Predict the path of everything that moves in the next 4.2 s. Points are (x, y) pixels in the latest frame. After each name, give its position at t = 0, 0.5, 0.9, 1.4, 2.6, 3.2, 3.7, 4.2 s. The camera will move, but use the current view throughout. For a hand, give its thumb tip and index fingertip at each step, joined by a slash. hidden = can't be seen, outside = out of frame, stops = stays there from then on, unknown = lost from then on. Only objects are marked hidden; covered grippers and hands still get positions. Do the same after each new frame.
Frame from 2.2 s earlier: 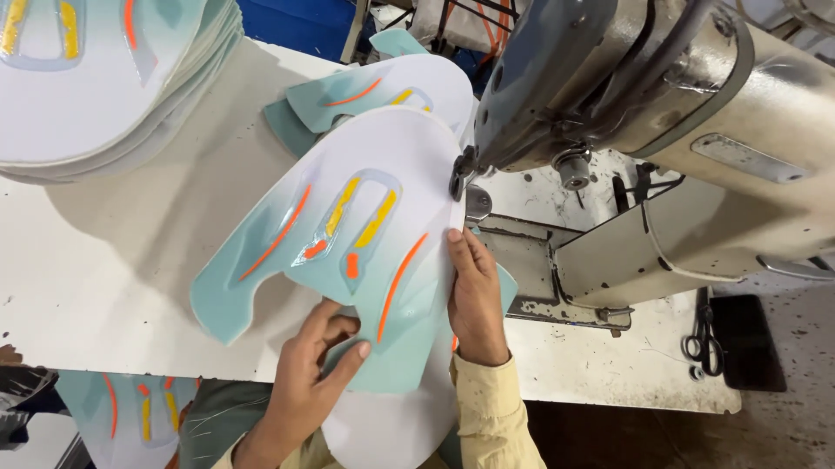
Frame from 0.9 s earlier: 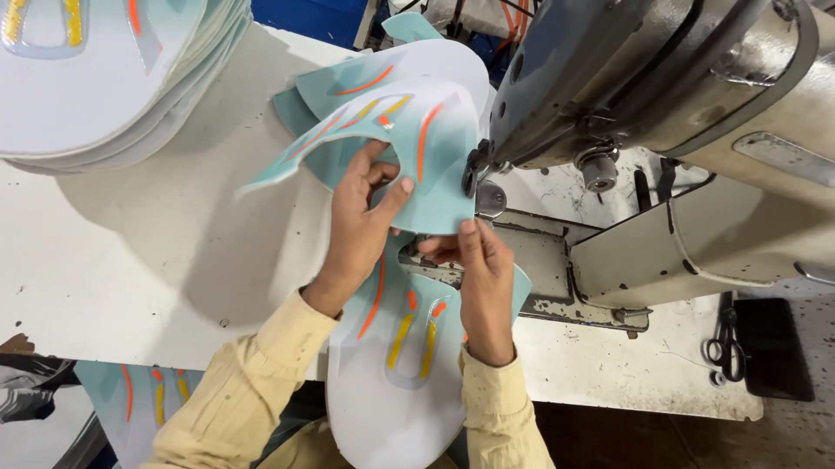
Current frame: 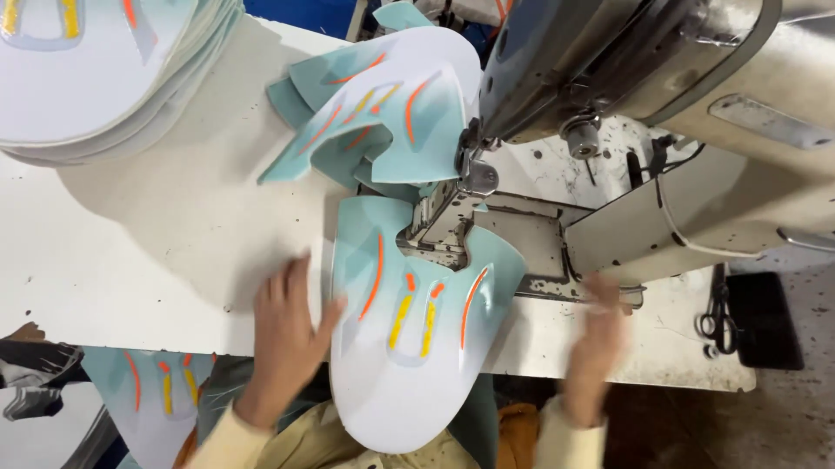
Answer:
teal and white shoe upper: (376, 106) (376, 106) (376, 106) (376, 106) (376, 106) (376, 106) (402, 51) (401, 48)
teal and white shoe upper: (414, 320) (409, 334) (380, 355) (355, 340) (351, 282) (355, 268) (359, 271) (352, 273)
left hand: (342, 302)/(309, 258) (352, 364)/(317, 306) (335, 408)/(338, 367) (322, 409)/(311, 352) (314, 349)/(306, 312) (331, 327)/(323, 306) (332, 329)/(322, 305) (310, 331)/(314, 308)
right hand: (589, 308)/(601, 282) (490, 344)/(513, 319) (462, 349)/(461, 321) (481, 242)/(454, 230) (726, 257)/(760, 249) (522, 131)/(528, 132) (482, 131)/(465, 89) (458, 265)/(443, 244)

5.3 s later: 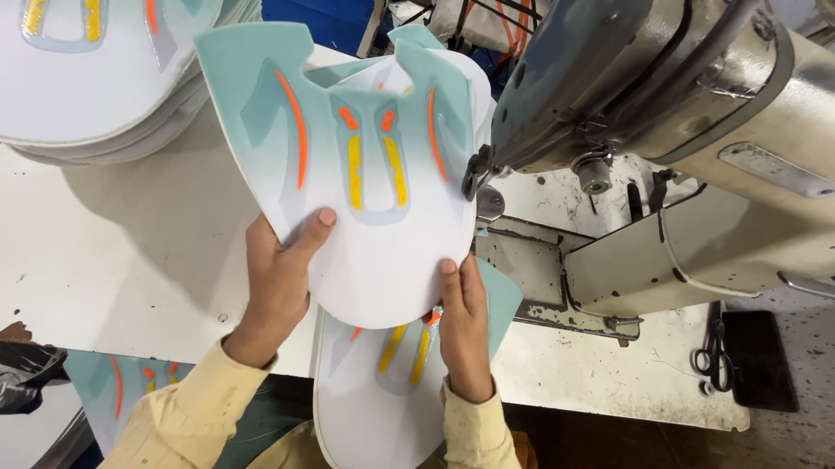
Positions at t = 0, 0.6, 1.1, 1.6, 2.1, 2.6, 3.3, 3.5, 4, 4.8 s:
teal and white shoe upper: (373, 159) (377, 108) (324, 134) (317, 204) (354, 234) (367, 194) (378, 138) (376, 124) (394, 87) (398, 154)
left hand: (328, 214)/(325, 190) (343, 157)/(341, 137) (349, 216)/(346, 199) (369, 297)/(373, 287) (358, 366)/(335, 291) (391, 307)/(359, 235) (412, 215)/(385, 155) (417, 196)/(388, 138) (426, 154)/(394, 99) (352, 373)/(307, 317)
right hand: (450, 260)/(430, 254) (451, 228)/(428, 227) (460, 225)/(435, 232) (432, 246)/(429, 219) (459, 238)/(446, 215) (461, 233)/(443, 220) (456, 246)/(438, 240) (460, 239)/(437, 234) (734, 240)/(803, 253) (445, 377)/(459, 349)

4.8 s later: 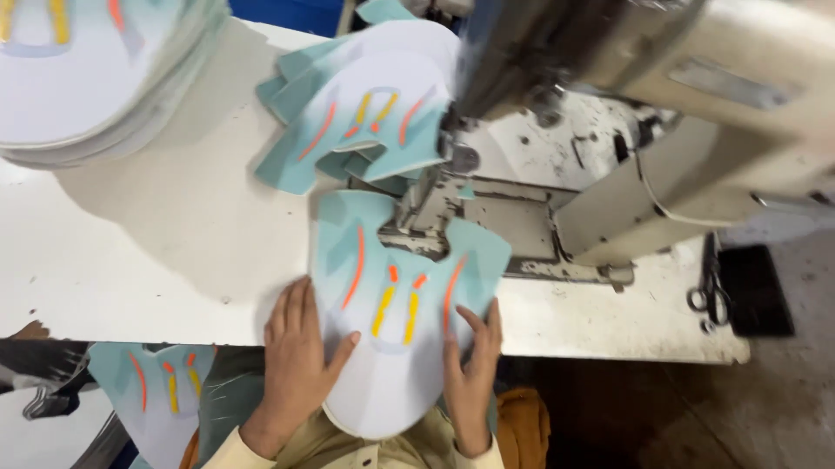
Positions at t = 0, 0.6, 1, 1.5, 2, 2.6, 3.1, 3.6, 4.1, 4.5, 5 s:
teal and white shoe upper: (397, 309) (397, 309) (397, 309) (397, 309) (397, 309) (397, 309) (440, 333) (378, 342) (370, 351) (372, 323) (377, 325)
right hand: (450, 336)/(462, 308) (454, 297)/(464, 275) (453, 317)/(455, 300) (528, 364)/(531, 349) (503, 343)/(506, 328) (512, 343)/(531, 326) (517, 332)/(520, 312) (494, 247)/(470, 241) (490, 228)/(472, 228) (528, 259)/(525, 246) (731, 273)/(778, 267)

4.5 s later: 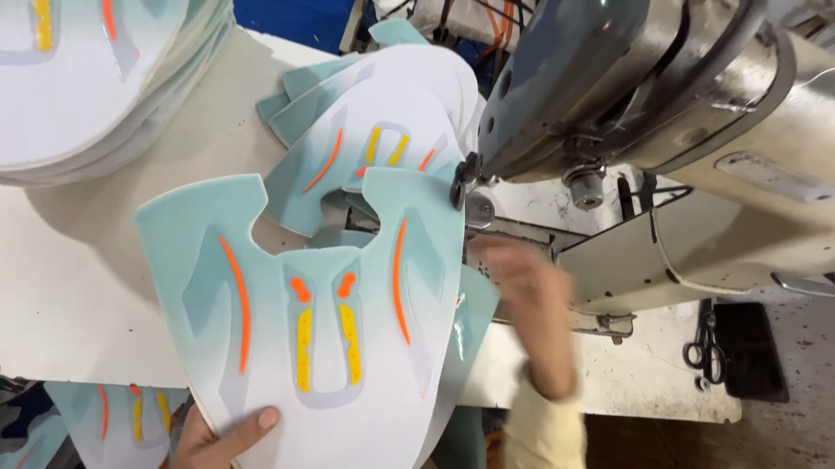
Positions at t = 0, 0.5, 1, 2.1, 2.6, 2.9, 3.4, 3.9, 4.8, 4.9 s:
teal and white shoe upper: (381, 150) (381, 150) (394, 140) (439, 130) stops
teal and white shoe upper: (326, 332) (330, 336) (340, 329) (351, 315) (419, 325) (416, 373) (401, 334) (385, 364) (383, 241) (389, 234)
left hand: (265, 409)/(258, 353) (273, 410)/(264, 364) (301, 397)/(296, 353) (304, 381)/(298, 354) unknown
right hand: (492, 266)/(490, 252) (699, 286)/(746, 281) (469, 155)/(477, 133) (462, 329)/(434, 319) (456, 306)/(437, 306) (401, 313)/(381, 317) (459, 346)/(447, 355) (493, 331)/(460, 321) (473, 302)/(448, 276) (474, 299)/(449, 276)

